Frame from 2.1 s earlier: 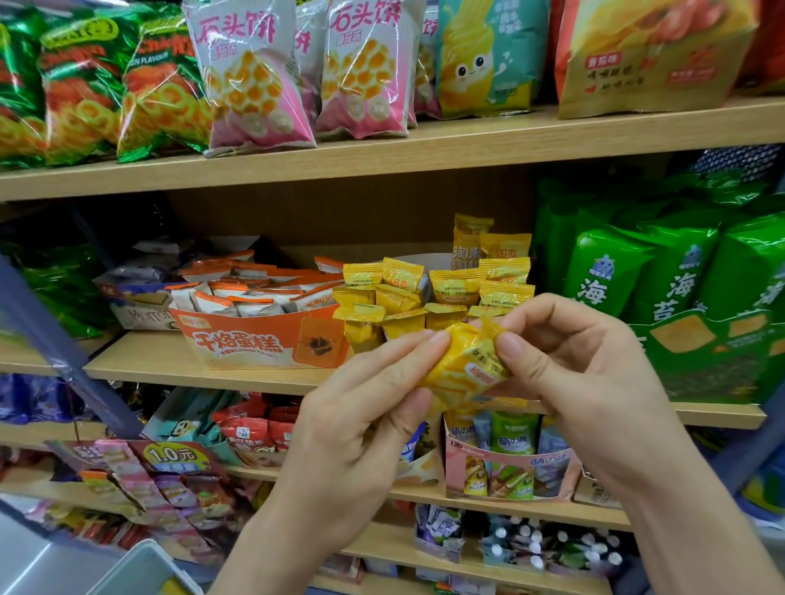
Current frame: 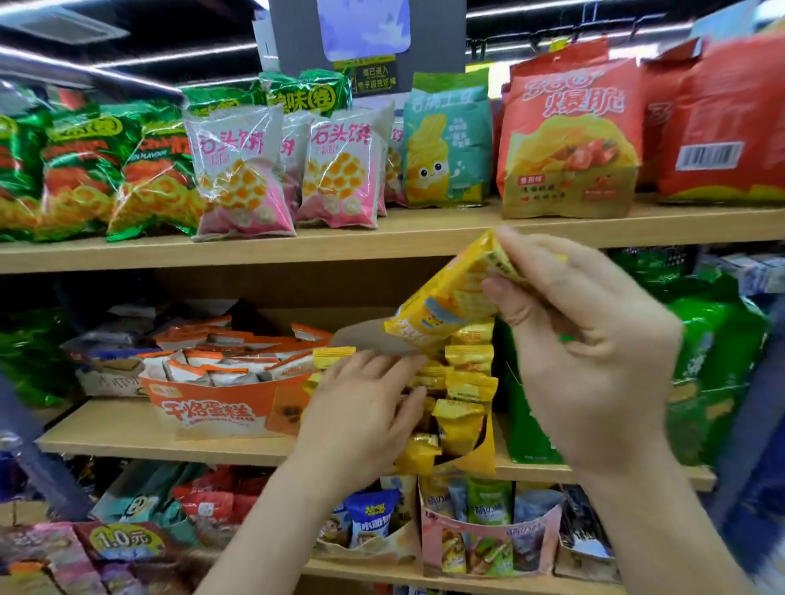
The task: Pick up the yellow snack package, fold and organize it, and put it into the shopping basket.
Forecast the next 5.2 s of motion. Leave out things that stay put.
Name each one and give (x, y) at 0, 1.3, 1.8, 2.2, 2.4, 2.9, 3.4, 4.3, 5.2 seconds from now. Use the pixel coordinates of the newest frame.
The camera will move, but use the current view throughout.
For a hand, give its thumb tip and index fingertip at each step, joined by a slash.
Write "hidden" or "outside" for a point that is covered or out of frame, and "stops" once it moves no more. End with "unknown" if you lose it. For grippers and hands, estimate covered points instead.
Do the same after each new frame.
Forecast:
long yellow snack package: (456, 294) hidden (368, 325) stops
long yellow snack package: hidden (414, 322) (501, 303) (514, 328) (501, 330) (452, 383) (449, 393) (434, 401) (427, 423)
left hand: (421, 386)/(423, 357) (416, 418)/(416, 374) (412, 335)/(413, 334) (405, 369)/(406, 346) (382, 393)/(383, 364) (350, 408)/(354, 369) (334, 420)/(344, 387) (371, 434)/(379, 385) (394, 447)/(407, 380)
right hand: (492, 275)/(512, 225) (402, 316)/(401, 286) (538, 315)/(557, 283) (578, 359)/(594, 341) (577, 361)/(574, 355) (544, 369)/(531, 347) (521, 385)/(513, 364) (474, 406)/(469, 376) (428, 435)/(421, 389)

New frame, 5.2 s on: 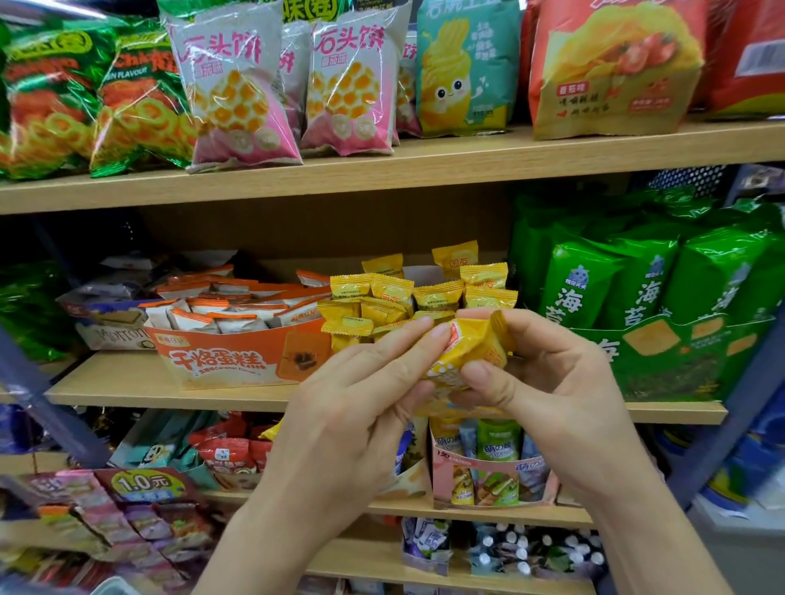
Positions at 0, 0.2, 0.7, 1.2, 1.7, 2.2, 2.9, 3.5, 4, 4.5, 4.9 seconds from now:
long yellow snack package: (459, 356) (454, 355) (432, 376) (424, 436) (415, 429) (430, 442) (436, 413) (437, 401) (423, 396) (430, 398) (432, 391)
left hand: (425, 380)/(438, 312) (424, 381)/(430, 309) (442, 370)/(444, 343) (440, 385)/(443, 331) (405, 371)/(399, 347) (388, 357)/(393, 341) (392, 368)/(409, 369) (390, 396)/(401, 358) (355, 388)/(380, 356) (386, 403)/(410, 367) (385, 394)/(408, 351)
right hand: (465, 365)/(453, 321) (481, 355)/(465, 324) (450, 374)/(452, 358) (437, 379)/(439, 375) (425, 399)/(418, 352) (395, 420)/(412, 357) (404, 427)/(392, 370) (412, 425)/(407, 367) (409, 447)/(402, 354) (398, 426)/(399, 368) (435, 457)/(414, 363)

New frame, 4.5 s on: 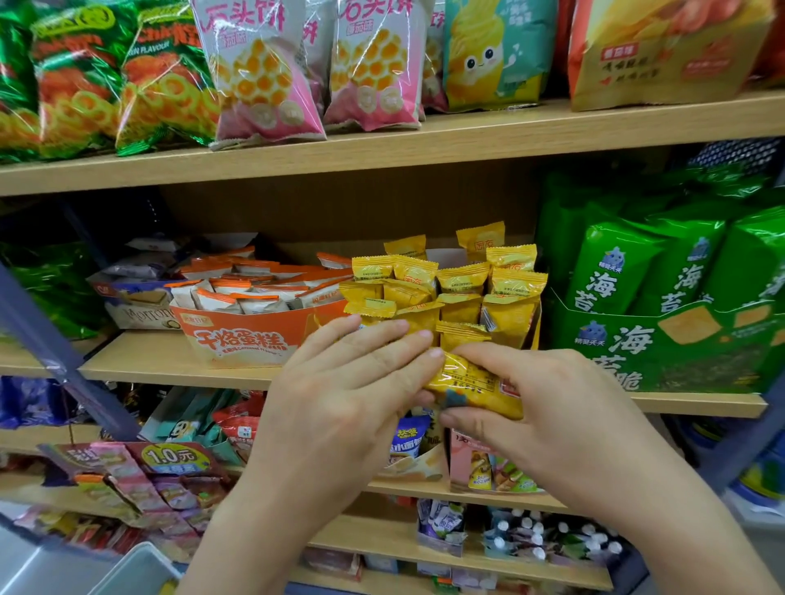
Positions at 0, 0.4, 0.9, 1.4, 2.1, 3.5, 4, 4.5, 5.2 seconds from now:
long yellow snack package: (456, 380) (461, 373) (458, 361) (475, 357) (472, 386) (439, 353) (493, 268) (552, 176) (453, 261)
left hand: (410, 385)/(436, 349) (411, 375)/(435, 333) (400, 386)/(449, 322) (438, 375)/(451, 313) (473, 369)/(468, 310) (329, 306)/(349, 290) unknown
right hand: (426, 408)/(424, 350) (465, 439)/(442, 345) (507, 399)/(489, 324) (508, 366)/(515, 336) (474, 361)/(478, 315) (498, 428)/(486, 326) unknown

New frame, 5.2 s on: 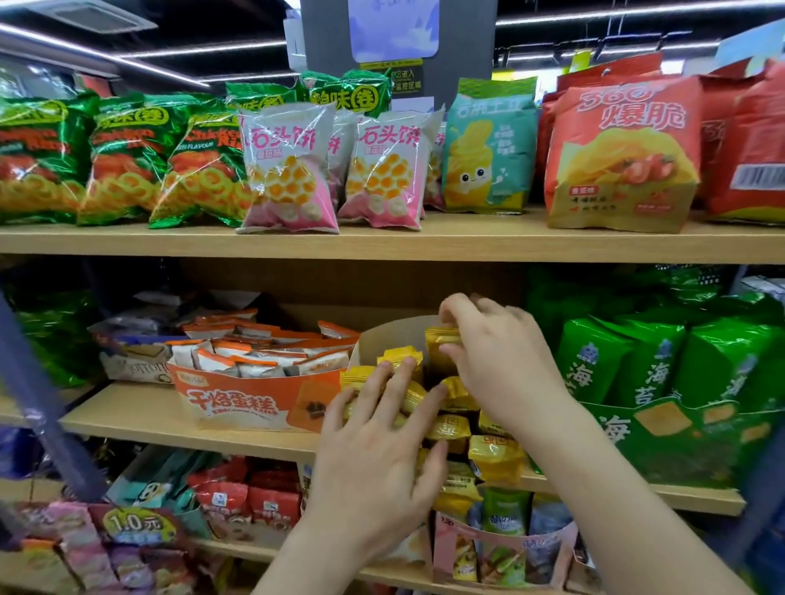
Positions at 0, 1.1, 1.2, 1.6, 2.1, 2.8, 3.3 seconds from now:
long yellow snack package: (444, 346) (442, 310) stops
left hand: (442, 438)/(441, 391) (460, 414)/(457, 320) (453, 431)/(452, 342) (462, 362)/(451, 302) (452, 350)/(435, 340) (440, 454)/(443, 357) (414, 446)/(422, 361)
right hand: (441, 340)/(437, 312) (459, 348)/(471, 321) (456, 341)/(463, 326) (452, 371)/(462, 341) (456, 363)/(463, 325) (461, 418)/(484, 355) (459, 443)/(494, 368)

